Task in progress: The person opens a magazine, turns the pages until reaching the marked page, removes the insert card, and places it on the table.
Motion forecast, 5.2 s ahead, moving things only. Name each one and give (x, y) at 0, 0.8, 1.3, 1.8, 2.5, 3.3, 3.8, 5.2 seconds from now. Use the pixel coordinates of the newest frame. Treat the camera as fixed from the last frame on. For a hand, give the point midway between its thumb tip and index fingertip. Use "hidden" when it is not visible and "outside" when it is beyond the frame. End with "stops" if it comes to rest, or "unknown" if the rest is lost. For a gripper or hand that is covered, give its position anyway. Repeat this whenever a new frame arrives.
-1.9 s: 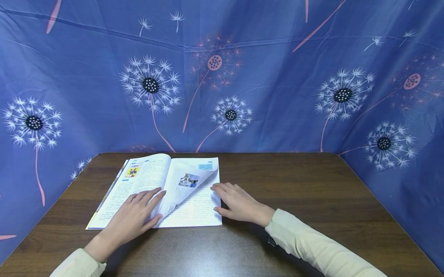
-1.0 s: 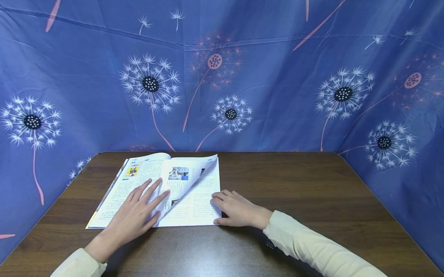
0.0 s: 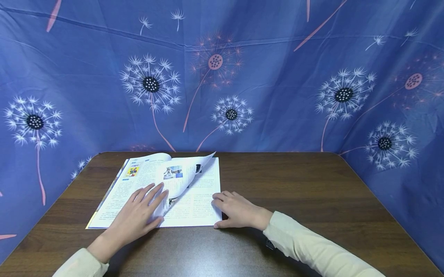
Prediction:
left hand: (167, 207) (164, 209) (164, 211) (167, 213) (169, 217) (168, 216) (168, 210) (168, 206)
right hand: (217, 217) (217, 217) (218, 215) (219, 212) (217, 205) (218, 203) (218, 199) (217, 212)

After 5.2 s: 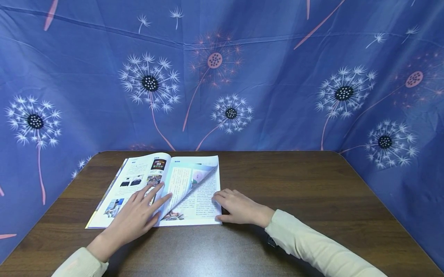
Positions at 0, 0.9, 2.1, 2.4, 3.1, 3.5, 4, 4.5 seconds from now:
left hand: (168, 205) (168, 207) (164, 209) (164, 211) (165, 212) (170, 215) stops
right hand: (217, 211) (217, 216) (217, 215) (218, 215) (218, 210) (217, 206) (215, 203) (217, 201)

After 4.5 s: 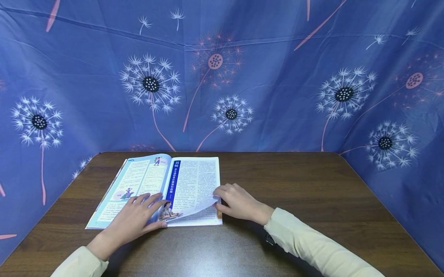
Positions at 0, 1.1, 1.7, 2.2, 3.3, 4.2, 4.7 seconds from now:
left hand: (170, 214) (166, 205) (166, 202) (167, 207) (168, 207) (164, 209) (164, 211)
right hand: (217, 202) (216, 198) (216, 209) (217, 212) (218, 219) (220, 220) (220, 216)

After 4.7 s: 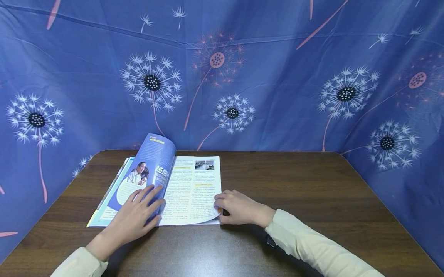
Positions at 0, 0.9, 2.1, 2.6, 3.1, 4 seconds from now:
right hand: (221, 215) (217, 206) (218, 195) (219, 193) (218, 203) (218, 213)

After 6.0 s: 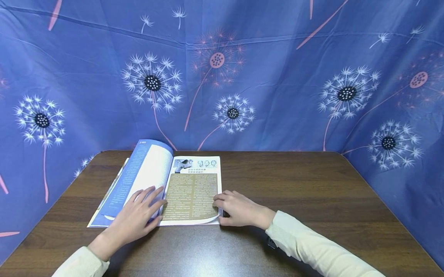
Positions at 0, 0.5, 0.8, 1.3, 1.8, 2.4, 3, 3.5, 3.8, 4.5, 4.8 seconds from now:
right hand: (219, 214) (220, 211) (218, 207) (217, 204) (219, 200) (218, 191) (218, 198) (218, 210) (219, 213) (220, 216) unknown

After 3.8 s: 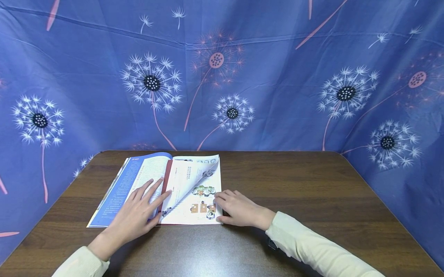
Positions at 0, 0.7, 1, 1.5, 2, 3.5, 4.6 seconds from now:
left hand: (168, 203) (171, 207) (170, 207) (168, 207) (167, 209) (172, 214) (170, 209)

